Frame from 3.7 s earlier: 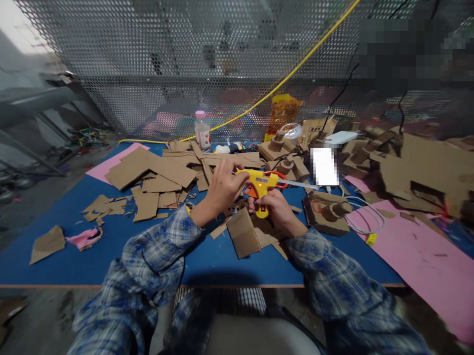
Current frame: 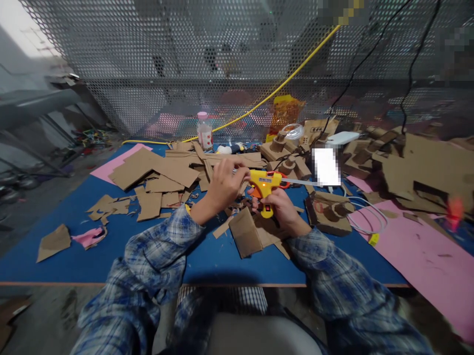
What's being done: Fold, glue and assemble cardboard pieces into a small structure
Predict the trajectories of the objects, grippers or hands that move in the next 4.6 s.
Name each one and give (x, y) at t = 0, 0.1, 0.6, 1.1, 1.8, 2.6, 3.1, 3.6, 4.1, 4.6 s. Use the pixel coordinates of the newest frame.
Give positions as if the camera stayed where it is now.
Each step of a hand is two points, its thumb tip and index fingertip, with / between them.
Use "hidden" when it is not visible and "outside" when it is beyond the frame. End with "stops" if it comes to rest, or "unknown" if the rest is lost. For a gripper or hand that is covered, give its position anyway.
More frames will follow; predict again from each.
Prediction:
yellow hot glue gun: (265, 182) (265, 182) (275, 182) (267, 189) (317, 203) (308, 209) (312, 209) (300, 212) (302, 210) (276, 192)
long creased cardboard strip: (254, 232) (254, 232) (254, 232) (246, 248) (263, 245) (267, 255) (268, 257) (280, 265) (246, 261) (240, 183)
left hand: (250, 176)/(246, 174) (244, 169)/(241, 167) (238, 177)/(240, 156) (219, 254)/(221, 256) (262, 253)/(258, 214) (271, 256)/(268, 218) (250, 212)/(250, 208) (273, 242)/(269, 236) (241, 248)/(230, 240) (233, 194)/(226, 192)
right hand: (261, 202)/(253, 194) (260, 200)/(253, 193) (261, 190)/(263, 186) (256, 199)/(255, 194) (299, 210)/(300, 203) (293, 217)/(294, 210) (297, 217)/(297, 212) (288, 217)/(288, 212) (294, 219)/(292, 213) (268, 205)/(266, 202)

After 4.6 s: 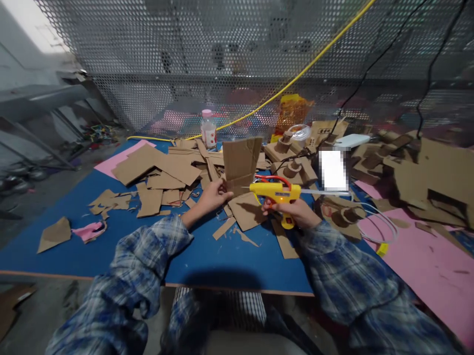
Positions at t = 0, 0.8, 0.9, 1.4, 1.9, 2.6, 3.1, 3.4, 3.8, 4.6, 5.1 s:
yellow hot glue gun: (279, 194) (264, 212) (264, 212) (263, 213) (268, 223) (264, 224) (253, 213) (252, 215) (251, 216) stops
long creased cardboard strip: (242, 183) (239, 192) (238, 191) (237, 190) (238, 193) stops
left hand: (234, 194)/(228, 191) (229, 203)/(225, 202) (229, 203)/(224, 202) (231, 199)/(229, 192) (231, 196)/(227, 198) stops
right hand: (270, 207)/(268, 204) (259, 223)/(257, 225) (258, 223)/(257, 226) (258, 225)/(257, 227) (265, 235)/(257, 232) (262, 239)/(257, 237) (246, 226)/(248, 228) (246, 227)/(246, 228) stops

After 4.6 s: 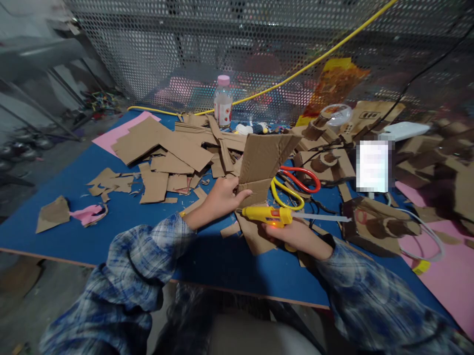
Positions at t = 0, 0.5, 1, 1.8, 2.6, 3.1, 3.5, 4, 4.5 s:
yellow hot glue gun: (270, 216) (271, 219) (292, 208) (306, 176) (306, 183) (307, 177) (299, 180) (303, 183) (310, 184)
left hand: (250, 192)/(243, 194) (249, 192)/(241, 195) (245, 188)/(239, 177) (279, 210)/(275, 213) (286, 207)/(275, 223) (288, 209)/(280, 221) (287, 216)/(288, 204) (281, 213)/(270, 214) (292, 210)/(283, 218)
right hand: (262, 227)/(263, 230) (262, 229)/(261, 232) (277, 219)/(275, 221) (305, 189)/(309, 183) (301, 195)/(304, 188) (306, 195)/(307, 185) (303, 197)/(304, 188) (301, 203)/(300, 195) (305, 201)/(310, 188)

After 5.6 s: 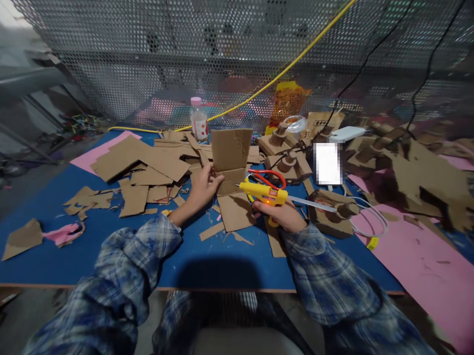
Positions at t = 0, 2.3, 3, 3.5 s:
yellow hot glue gun: (267, 194) (259, 200) stops
long creased cardboard strip: (232, 179) (246, 180) stops
left hand: (223, 176)/(220, 170) (235, 180)/(226, 189) stops

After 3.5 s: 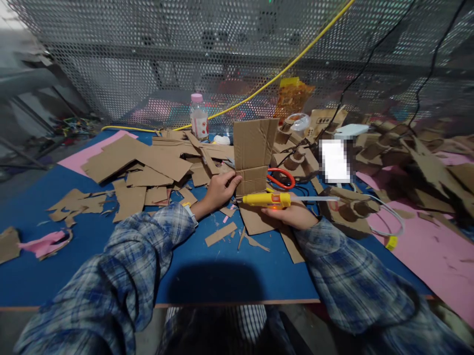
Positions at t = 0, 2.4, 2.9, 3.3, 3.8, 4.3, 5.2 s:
yellow hot glue gun: (270, 200) (269, 199) (261, 201) (263, 190) (276, 194) (274, 199) (270, 207)
long creased cardboard strip: (253, 177) (242, 179) (246, 174) (245, 174) (247, 178) (250, 179) (252, 182)
left hand: (240, 177)/(231, 187) (228, 178)/(225, 187) (234, 174)/(230, 183) (233, 175)/(230, 184) (236, 172)/(233, 179) (238, 177)/(237, 182) (238, 180)/(237, 184)
right hand: (260, 210)/(257, 201) (336, 203)/(259, 209) (333, 206)/(262, 209) (310, 198)/(260, 201) (267, 204)/(268, 211) (262, 207)/(263, 212) (253, 217)/(248, 206)

